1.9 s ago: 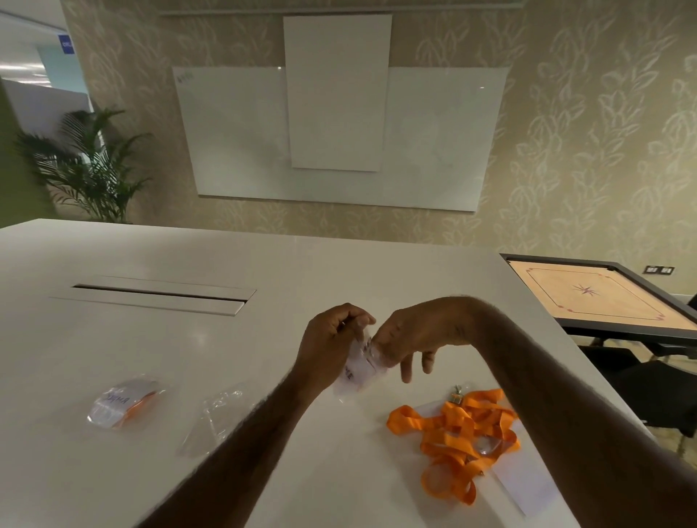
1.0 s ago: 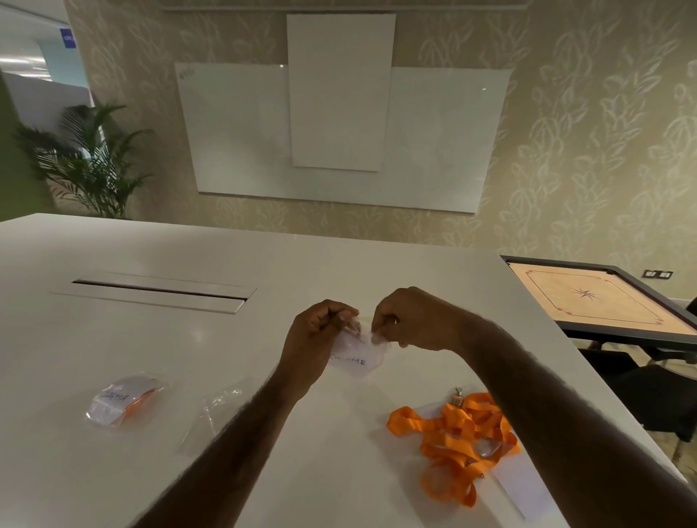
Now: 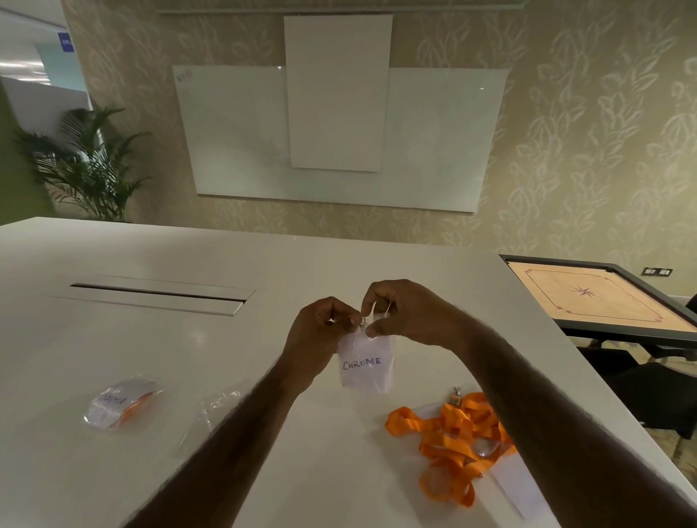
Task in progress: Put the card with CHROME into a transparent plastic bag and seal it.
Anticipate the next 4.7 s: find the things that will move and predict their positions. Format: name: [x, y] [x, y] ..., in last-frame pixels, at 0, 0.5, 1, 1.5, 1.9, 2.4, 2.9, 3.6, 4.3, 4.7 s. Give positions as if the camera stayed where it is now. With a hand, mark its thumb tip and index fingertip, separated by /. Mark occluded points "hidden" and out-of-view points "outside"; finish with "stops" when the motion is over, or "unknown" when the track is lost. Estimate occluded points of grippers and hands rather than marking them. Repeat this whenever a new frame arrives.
CHROME card with orange lanyard in clear plastic bag: [366, 360] [358, 349] [356, 349] [361, 363] [360, 368] [369, 367] [369, 367] [369, 337] [359, 347] [360, 359]
left hand: [352, 323]/[359, 323] [347, 309]/[355, 310] [345, 306]/[355, 310] [348, 320]/[356, 323] [357, 317]/[363, 327] [362, 315]/[357, 327] [360, 322]/[353, 331] [354, 306]/[365, 308] [349, 311]/[364, 308] [353, 313]/[361, 313]
right hand: [368, 332]/[367, 318] [373, 322]/[371, 312] [372, 315]/[367, 315] [365, 332]/[367, 327] [369, 332]/[373, 335] [372, 327]/[370, 332] [369, 332]/[367, 326] [378, 302]/[371, 298] [375, 322]/[370, 320] [370, 321]/[372, 328]

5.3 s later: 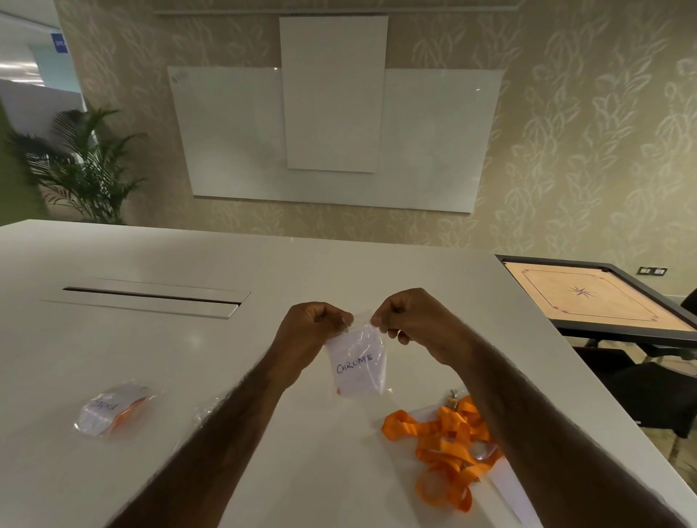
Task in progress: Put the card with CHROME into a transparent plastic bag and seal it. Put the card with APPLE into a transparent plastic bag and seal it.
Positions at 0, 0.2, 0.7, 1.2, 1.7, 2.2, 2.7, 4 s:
CHROME card with orange lanyard in clear plastic bag: [358, 360] [362, 354] [360, 358] [351, 366] [345, 368] [273, 378] [39, 411] outside
left hand: [351, 317]/[350, 322] [349, 318]/[348, 325] [343, 321]/[341, 326] [335, 320]/[333, 331] [334, 315]/[334, 326] [268, 343]/[268, 360] [65, 397]/[65, 405] [111, 369]/[94, 362]
right hand: [380, 322]/[377, 328] [382, 318]/[382, 325] [384, 328]/[384, 333] [381, 338]/[380, 343] [356, 331]/[345, 321] [292, 339]/[288, 333] [118, 379]/[117, 375] [220, 353]/[218, 357]

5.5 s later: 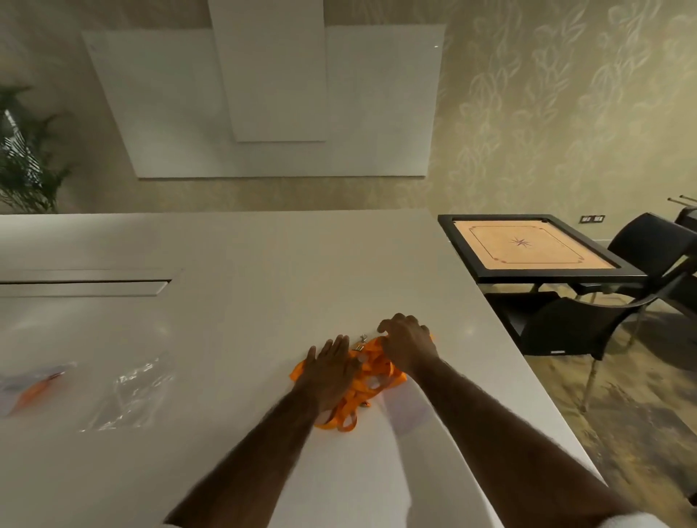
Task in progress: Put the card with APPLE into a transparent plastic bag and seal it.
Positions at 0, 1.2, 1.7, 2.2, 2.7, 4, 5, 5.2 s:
APPLE card with orange lanyard: hidden [362, 357] [378, 296] [352, 231] [343, 210] [357, 202] [354, 212] [356, 213]
left hand: [350, 363]/[347, 340] [357, 341]/[350, 346] [360, 267]/[354, 272] [336, 217]/[347, 209] [342, 214]/[347, 208] [320, 220]/[323, 226] [348, 221]/[356, 232] [371, 234]/[365, 230]
right hand: [386, 337]/[379, 330] [358, 329]/[358, 328] [369, 256]/[368, 255] [342, 168]/[352, 175] [347, 168]/[353, 176] [351, 181]/[346, 173] [355, 190]/[355, 188] [358, 195]/[356, 190]

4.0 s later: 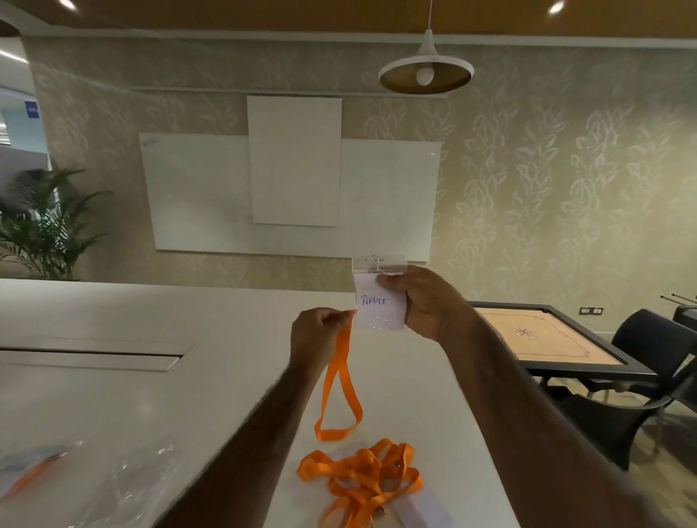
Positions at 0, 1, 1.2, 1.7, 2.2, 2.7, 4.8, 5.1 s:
APPLE card with orange lanyard: [380, 298] [378, 306] [380, 308] [409, 291] [373, 349] [375, 319] [229, 499] [227, 499]
left hand: [346, 311]/[347, 317] [374, 316]/[378, 325] [396, 329]/[388, 324] [346, 349]/[361, 346] [341, 319]/[348, 307] [360, 318]/[375, 320] [230, 499]/[229, 477] [225, 484]/[217, 467]
right hand: [378, 281]/[372, 274] [380, 288]/[379, 285] [381, 292]/[380, 287] [410, 282]/[403, 272] [368, 339]/[369, 336] [379, 302]/[375, 295] [256, 476]/[272, 461] [255, 473]/[275, 451]

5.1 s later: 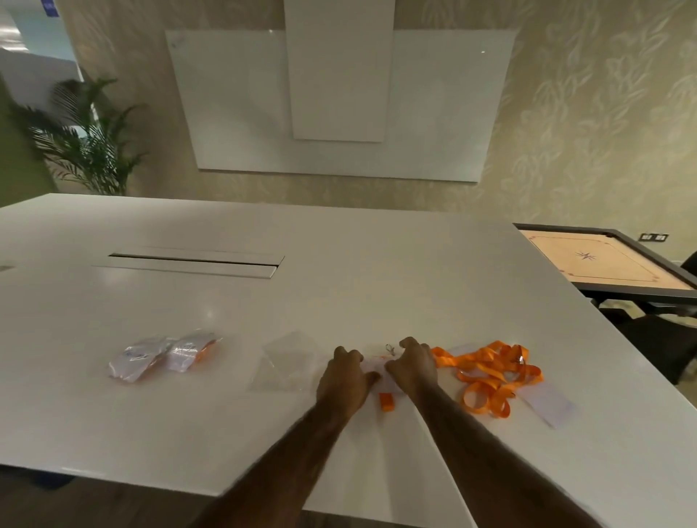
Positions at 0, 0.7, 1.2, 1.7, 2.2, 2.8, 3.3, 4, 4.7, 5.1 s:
APPLE card with orange lanyard: [382, 378] [373, 372] [373, 372] [373, 372] [373, 372] [373, 372] [373, 372] [373, 372] [376, 372] [388, 298]
transparent plastic bag: [288, 363] [298, 362] [298, 357] [307, 307] [334, 307] [370, 294] [369, 297] [358, 299] [351, 303] [347, 303]
left hand: [372, 367]/[358, 355] [305, 370]/[295, 343] [287, 349]/[293, 338] [295, 295]/[294, 285] [333, 284]/[330, 296] [360, 285]/[352, 288] [388, 311]/[366, 269] [366, 316]/[352, 284] [359, 320]/[346, 288] [357, 319]/[345, 287]
right hand: [392, 361]/[402, 345] [329, 366]/[312, 343] [318, 340]/[312, 345] [331, 292]/[324, 301] [347, 292]/[345, 298] [387, 280]/[379, 284] [379, 290]/[371, 294] [383, 296]/[387, 309] [369, 372]/[382, 362] [387, 302]/[397, 298]

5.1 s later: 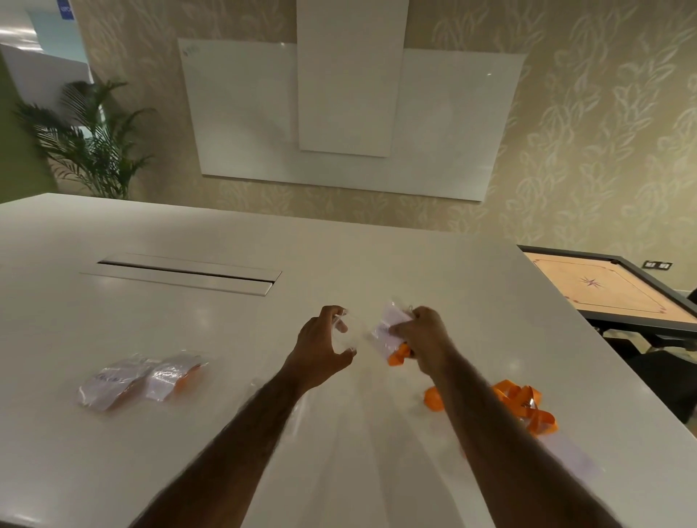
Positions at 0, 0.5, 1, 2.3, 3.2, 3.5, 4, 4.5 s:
APPLE card with orange lanyard: [391, 332] [374, 285] [373, 302] [363, 304] [367, 301] [371, 295] [373, 299] [377, 310]
transparent plastic bag: [345, 334] [354, 337] [352, 324] [356, 317] [360, 315] stops
left hand: [356, 352]/[343, 315] [372, 349]/[351, 313] [365, 340]/[345, 307] [384, 329]/[366, 291] [387, 323]/[384, 287] [392, 323]/[382, 285] [391, 324]/[380, 294] [387, 332]/[371, 303]
right hand: [389, 335]/[400, 331] [373, 288]/[383, 277] [382, 301]/[383, 297] [360, 290]/[360, 298] [377, 296]/[380, 290] [389, 291]/[387, 287] [364, 311]/[374, 301] [380, 308]/[391, 303]

